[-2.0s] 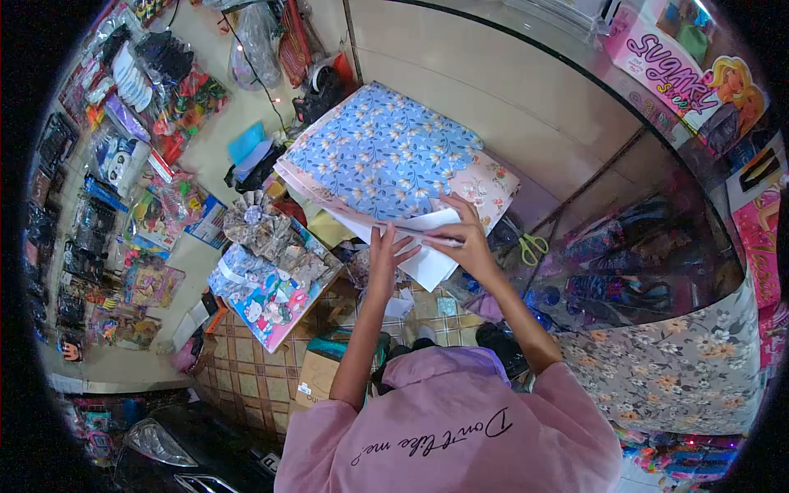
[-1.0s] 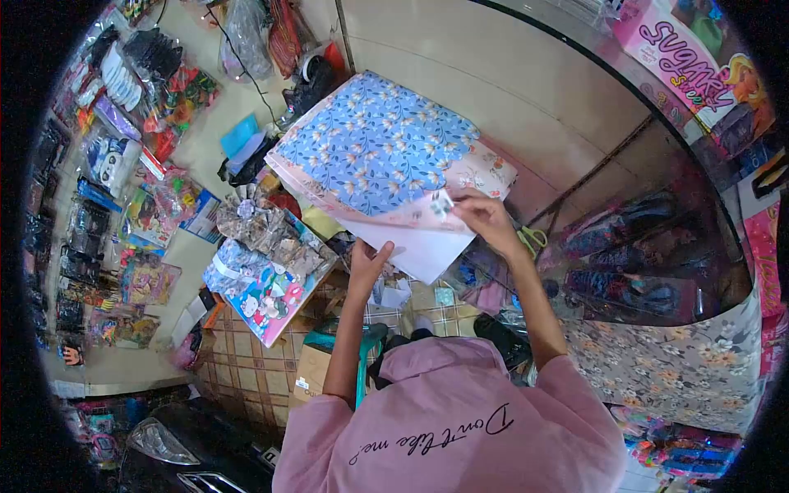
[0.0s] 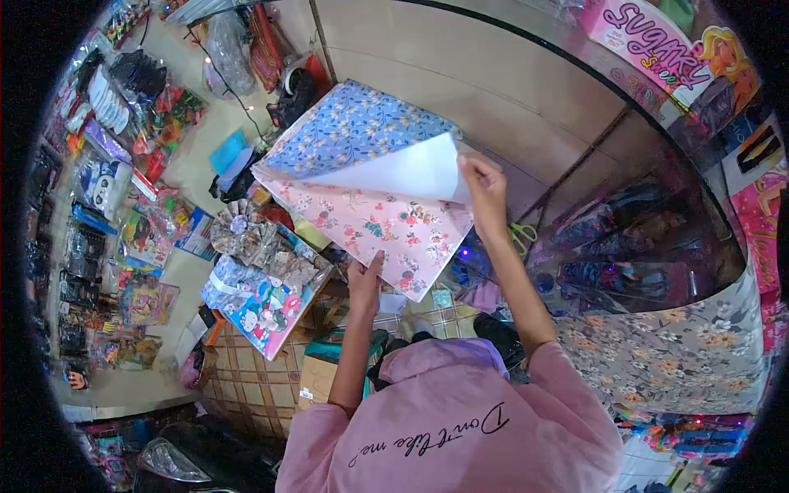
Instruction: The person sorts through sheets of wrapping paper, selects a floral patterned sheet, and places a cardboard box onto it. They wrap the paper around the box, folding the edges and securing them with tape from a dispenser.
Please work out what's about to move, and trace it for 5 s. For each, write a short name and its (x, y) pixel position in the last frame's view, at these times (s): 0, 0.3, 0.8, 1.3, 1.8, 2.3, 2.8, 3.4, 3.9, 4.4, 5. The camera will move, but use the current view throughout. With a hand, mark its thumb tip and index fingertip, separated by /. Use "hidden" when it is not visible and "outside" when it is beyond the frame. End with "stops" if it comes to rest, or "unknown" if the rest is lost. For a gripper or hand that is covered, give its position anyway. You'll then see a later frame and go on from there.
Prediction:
blue floral wrapping paper: (354, 128) (340, 120) (349, 143) (338, 119) (342, 127) (346, 135) (350, 144) (356, 155) (356, 155) (356, 155) (368, 156)
peach-pink floral wrapping paper: (401, 173) (393, 155) (466, 170) (387, 167) (379, 138) (386, 133) (427, 197) (439, 203) (415, 237) (421, 231) (457, 206)
light pink floral wrapping paper sheets: (388, 230) (374, 221) (383, 242) (374, 244) (342, 241) (358, 233) (364, 258) (358, 279) (362, 291) (359, 295) (354, 276)
left hand: (378, 251)/(376, 246) (381, 244)/(377, 244) (350, 191)/(360, 218) (340, 225)/(358, 243) (322, 256)/(337, 268) (334, 260)/(320, 254) (363, 260)/(355, 251) (314, 262)/(339, 244) (346, 263)/(356, 257) (330, 265)/(350, 257) (308, 259)/(325, 249)
right hand: (460, 160)/(452, 163) (467, 147)/(462, 150) (425, 225)/(440, 160) (453, 176)/(448, 178) (490, 149)/(480, 149) (474, 141)/(472, 146) (412, 217)/(413, 212) (408, 229)/(408, 237) (428, 283)/(421, 256) (481, 207)/(494, 190) (505, 157)/(503, 162)

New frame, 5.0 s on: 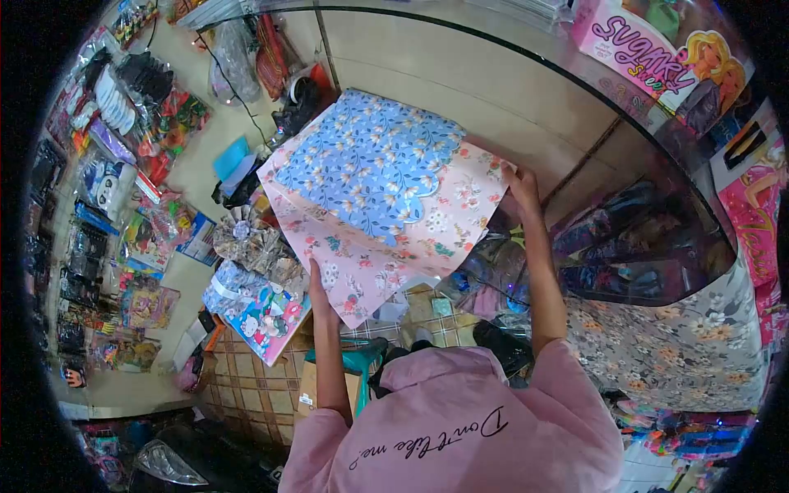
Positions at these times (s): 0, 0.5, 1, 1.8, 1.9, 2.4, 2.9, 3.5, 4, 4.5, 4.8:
blue floral wrapping paper: (370, 160) (373, 158) (311, 176) stops
peach-pink floral wrapping paper: (456, 210) (485, 194) (465, 146) (421, 160) (423, 158) (400, 171) (347, 230) (346, 324) (333, 381) (329, 384) (321, 383)
light pink floral wrapping paper sheets: (357, 269) (350, 261) (360, 256) (323, 213) (335, 220) (320, 213) (380, 183) stops
left hand: (311, 259)/(328, 250) (310, 261)/(330, 253) (319, 245)/(342, 237) (377, 242)/(386, 247) (367, 249)/(364, 248) (356, 236)/(348, 233) (311, 290)/(321, 278) (304, 346)/(295, 331) (313, 407)/(305, 399) (340, 387)/(321, 381) (326, 390)/(312, 383)
right hand: (501, 162)/(500, 167) (536, 128)/(543, 129) (491, 143)/(491, 127) (407, 245)/(392, 220) (416, 241)/(398, 217) (411, 260)/(377, 230) (340, 334)/(306, 323) (366, 273)/(357, 255) (353, 384)/(345, 367) (371, 388)/(365, 378) (392, 352)/(388, 345)

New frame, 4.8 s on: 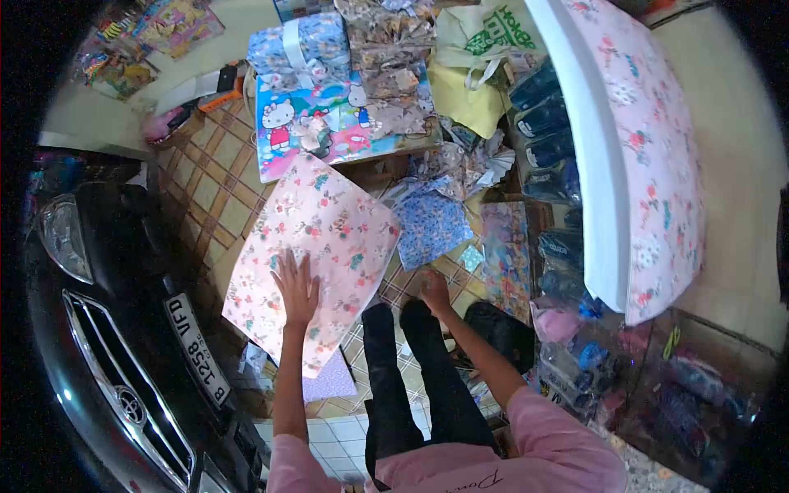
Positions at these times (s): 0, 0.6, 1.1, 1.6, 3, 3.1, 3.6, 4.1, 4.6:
blue floral wrapping paper: (432, 226) (427, 216) (496, 256) (752, 299) hidden hidden hidden hidden hidden
peach-pink floral wrapping paper: (313, 259) (314, 238) stops
light pink floral wrapping paper sheets: (635, 160) (635, 160) (635, 160) (635, 160) (688, 43) (681, 40) (740, 79) (704, 34) (704, 34)
purple patterned wrapping paper: hidden hidden hidden hidden (659, 101) (630, 135) (635, 139) (636, 147) (604, 86)
left hand: (315, 277)/(305, 254) (425, 259)/(424, 244) (485, 292)/(467, 204) (690, 263)/(752, 135) (700, 130)/(680, 118) (646, 105)/(624, 88) (630, 123)/(611, 116) (649, 104)/(623, 80) outside
right hand: (418, 284)/(420, 272) (403, 259)/(409, 248) (498, 287)/(509, 272) (716, 328)/(737, 293) (691, 192)/(710, 147) (695, 192)/(698, 149) (759, 204)/(756, 156) (705, 189)/(715, 138) (687, 247)/(698, 147)

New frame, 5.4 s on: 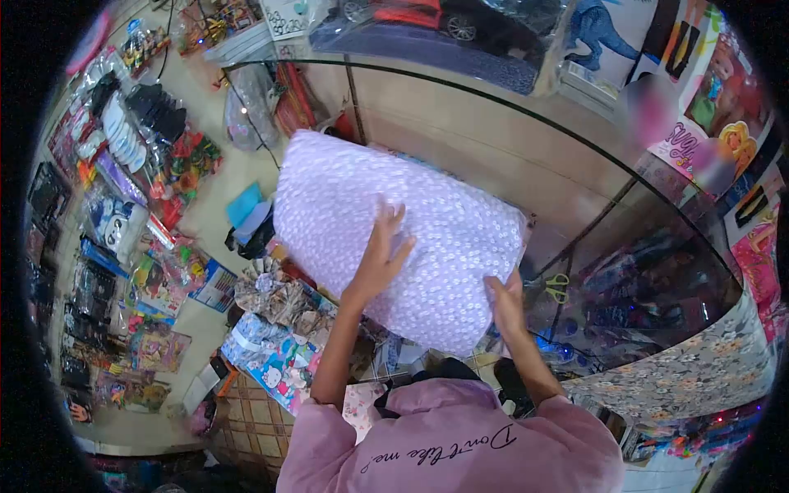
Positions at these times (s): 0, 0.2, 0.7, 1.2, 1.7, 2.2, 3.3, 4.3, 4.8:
purple patterned wrapping paper: (401, 240) (425, 231) stops
left hand: (411, 241)/(387, 200) (427, 255)/(425, 229) (428, 255)/(426, 231) (428, 252)/(424, 233) (454, 209)/(456, 187) unknown
right hand: (486, 279)/(499, 255) (510, 269)/(527, 247) (472, 247)/(479, 219) (480, 233)/(484, 214) (474, 217)/(488, 200) (496, 224)/(521, 210) (498, 223)/(522, 207) (504, 231)/(523, 216) (444, 248)/(455, 227)

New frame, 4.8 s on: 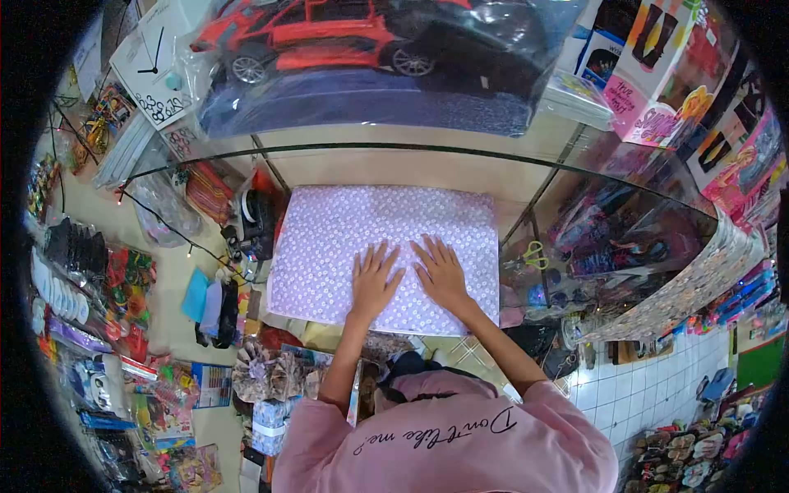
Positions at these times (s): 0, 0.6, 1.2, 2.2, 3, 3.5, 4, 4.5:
peach-pink floral wrapping paper: (401, 437) (401, 437) (401, 437) (401, 437) (401, 437) (412, 485) (408, 464) (379, 466)
left hand: (404, 274)/(396, 248) (314, 261)/(300, 241) (345, 227)/(339, 207) (329, 219)/(315, 202) (433, 391)/(416, 384) (425, 483)/(418, 480) (452, 461)/(437, 470) (423, 475)/(403, 479)
right hand: (417, 269)/(419, 244) (432, 268)/(437, 242) (444, 217)/(447, 208) (429, 238)/(439, 214) (437, 361)/(415, 344) (418, 448)/(408, 445) (403, 431)/(394, 417) (392, 431)/(398, 425)

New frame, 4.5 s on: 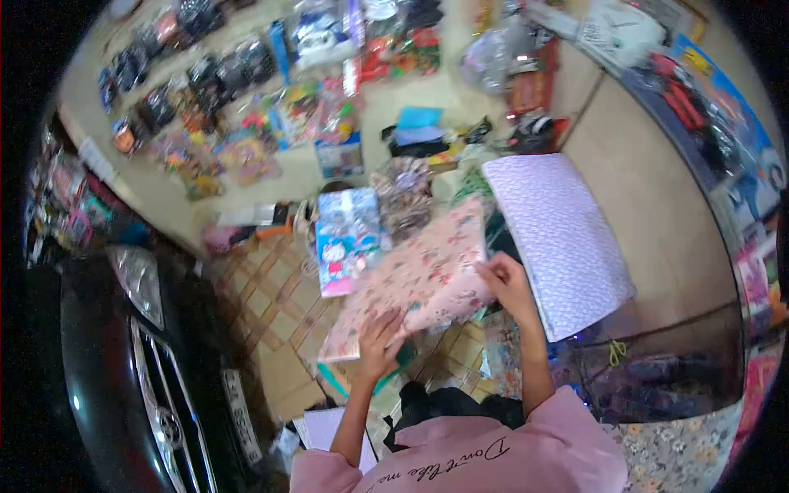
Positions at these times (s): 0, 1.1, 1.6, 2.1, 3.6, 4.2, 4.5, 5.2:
peach-pink floral wrapping paper: (417, 281) (584, 286) (548, 257) (553, 241) (567, 233) (561, 240) stops
brown cardboard box: hidden (394, 348) (394, 348) (394, 348) (394, 348) (394, 348) (394, 348) (355, 357)
left hand: (402, 336)/(401, 313) (469, 295)/(475, 302) (444, 234)/(435, 216) (542, 193)/(552, 166) (565, 247)/(576, 234) (527, 194)/(528, 178) (493, 261)/(499, 251) (340, 384)/(332, 385)
right hand: (477, 271)/(483, 275) (635, 295)/(621, 281) (634, 294)/(633, 285) (534, 284)/(556, 255) (571, 256)/(581, 243) (563, 263)/(583, 256) (512, 264)/(518, 240) (391, 352)/(401, 346)

